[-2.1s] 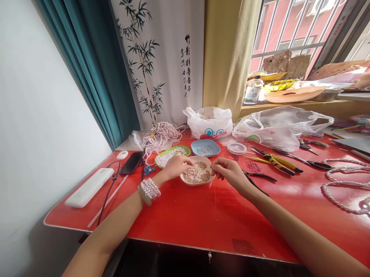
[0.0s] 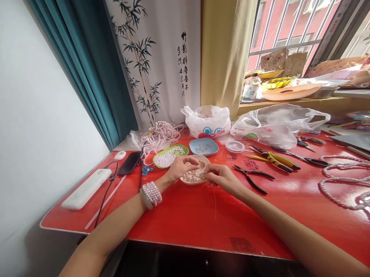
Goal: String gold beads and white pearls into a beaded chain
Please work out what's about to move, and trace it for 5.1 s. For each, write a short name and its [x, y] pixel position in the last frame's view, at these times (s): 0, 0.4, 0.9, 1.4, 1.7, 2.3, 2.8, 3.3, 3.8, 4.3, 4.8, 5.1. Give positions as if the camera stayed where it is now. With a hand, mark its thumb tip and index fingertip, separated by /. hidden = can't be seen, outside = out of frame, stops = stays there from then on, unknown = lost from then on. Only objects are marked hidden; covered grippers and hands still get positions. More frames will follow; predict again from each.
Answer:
left hand: [201, 168]/[198, 165] [201, 167]/[199, 165] [198, 162]/[199, 160] [194, 174]/[196, 176] [196, 174]/[196, 176] [197, 160]/[196, 163] [195, 164]/[194, 165] [190, 173]/[192, 175] [190, 173]/[191, 177] [195, 163]/[194, 165] stops
right hand: [209, 177]/[210, 181] [207, 176]/[209, 181] [204, 171]/[205, 176] [204, 169]/[205, 175] [203, 170]/[205, 176] [202, 172]/[205, 178] [203, 172]/[205, 178] [204, 172]/[206, 178] [204, 172]/[205, 178] [204, 175]/[206, 180] stops

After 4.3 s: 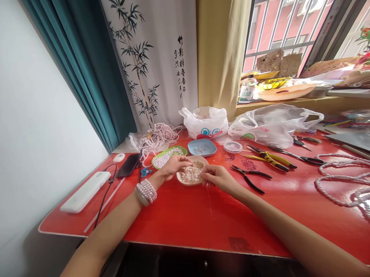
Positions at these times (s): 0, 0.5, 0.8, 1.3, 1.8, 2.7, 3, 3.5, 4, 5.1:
left hand: [193, 164]/[192, 165] [193, 166]/[192, 165] [194, 167]/[193, 165] [194, 168]/[193, 166] [194, 168]/[193, 166] [193, 166]/[194, 165] [186, 168]/[188, 169] [187, 175]/[188, 175] [194, 162]/[195, 162] [195, 164]/[194, 165]

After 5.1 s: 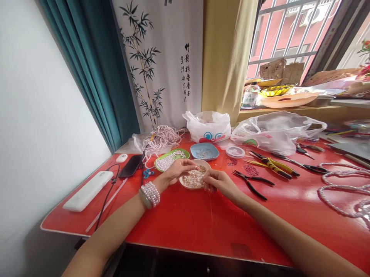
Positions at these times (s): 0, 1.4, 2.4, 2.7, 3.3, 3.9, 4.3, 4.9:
left hand: [198, 168]/[197, 168] [199, 170]/[200, 171] [198, 172]/[197, 174] [199, 168]/[197, 171] [200, 169]/[198, 171] [199, 169]/[197, 171] [199, 170]/[197, 171] [192, 180]/[193, 181]

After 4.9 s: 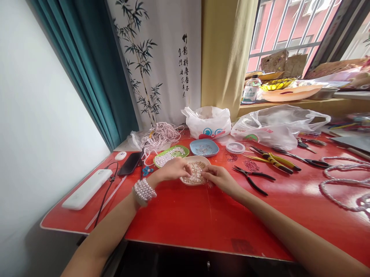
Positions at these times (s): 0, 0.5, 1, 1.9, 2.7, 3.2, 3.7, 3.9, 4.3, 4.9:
clear beading thread with beads: [208, 185] [207, 185] [207, 187] [208, 187] [207, 187] [208, 187] [210, 185] [209, 179] [204, 156] [201, 157]
left hand: [192, 177]/[193, 177] [188, 177]/[189, 180] [197, 168]/[196, 168] [193, 171]/[194, 170] [183, 176]/[185, 176] [183, 175]/[185, 176] [192, 167]/[193, 168] [199, 157]/[199, 157] [200, 149]/[199, 150] [196, 151]/[196, 150]
right hand: [202, 173]/[204, 179] [202, 174]/[205, 180] [202, 176]/[205, 182] [203, 176]/[206, 182] [203, 176]/[205, 181] [203, 176]/[206, 182] [204, 171]/[207, 178] [204, 164]/[208, 170] [203, 155]/[206, 160] [201, 158]/[204, 163]

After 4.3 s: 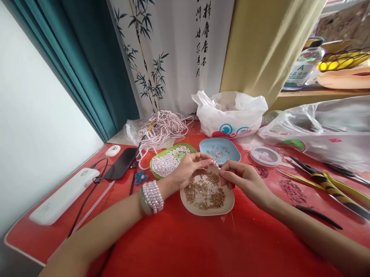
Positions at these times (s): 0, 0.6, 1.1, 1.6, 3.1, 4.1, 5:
clear beading thread with beads: [220, 173] [215, 173] [216, 172] [217, 171] [218, 174] [225, 186] [227, 191]
left hand: [215, 162]/[212, 160] [208, 162]/[208, 160] [209, 162]/[209, 160] [209, 163]/[209, 161] [212, 165]/[211, 164] [214, 172]/[216, 171] [208, 173]/[210, 175]

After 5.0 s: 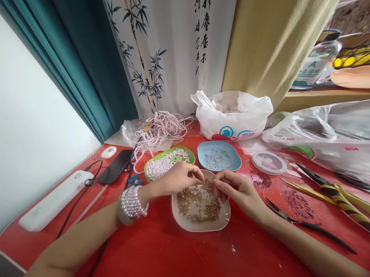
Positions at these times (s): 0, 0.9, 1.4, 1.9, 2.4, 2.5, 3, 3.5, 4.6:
clear beading thread with beads: [223, 204] [225, 205] [224, 205] [223, 205] [222, 204] [222, 203] [229, 201] [232, 198] [231, 203]
left hand: [204, 182]/[206, 183] [209, 175]/[207, 176] [208, 174]/[207, 175] [210, 176]/[207, 176] [210, 176]/[208, 175] [209, 175]/[209, 173] [178, 168]/[180, 169] [178, 168]/[178, 172] [202, 171]/[201, 171]
right hand: [214, 181]/[216, 188] [215, 183]/[220, 192] [214, 186]/[219, 194] [213, 185]/[216, 192] [210, 182]/[214, 191] [210, 181]/[214, 191] [228, 166]/[229, 176] [230, 166]/[229, 170] [222, 167]/[220, 171]

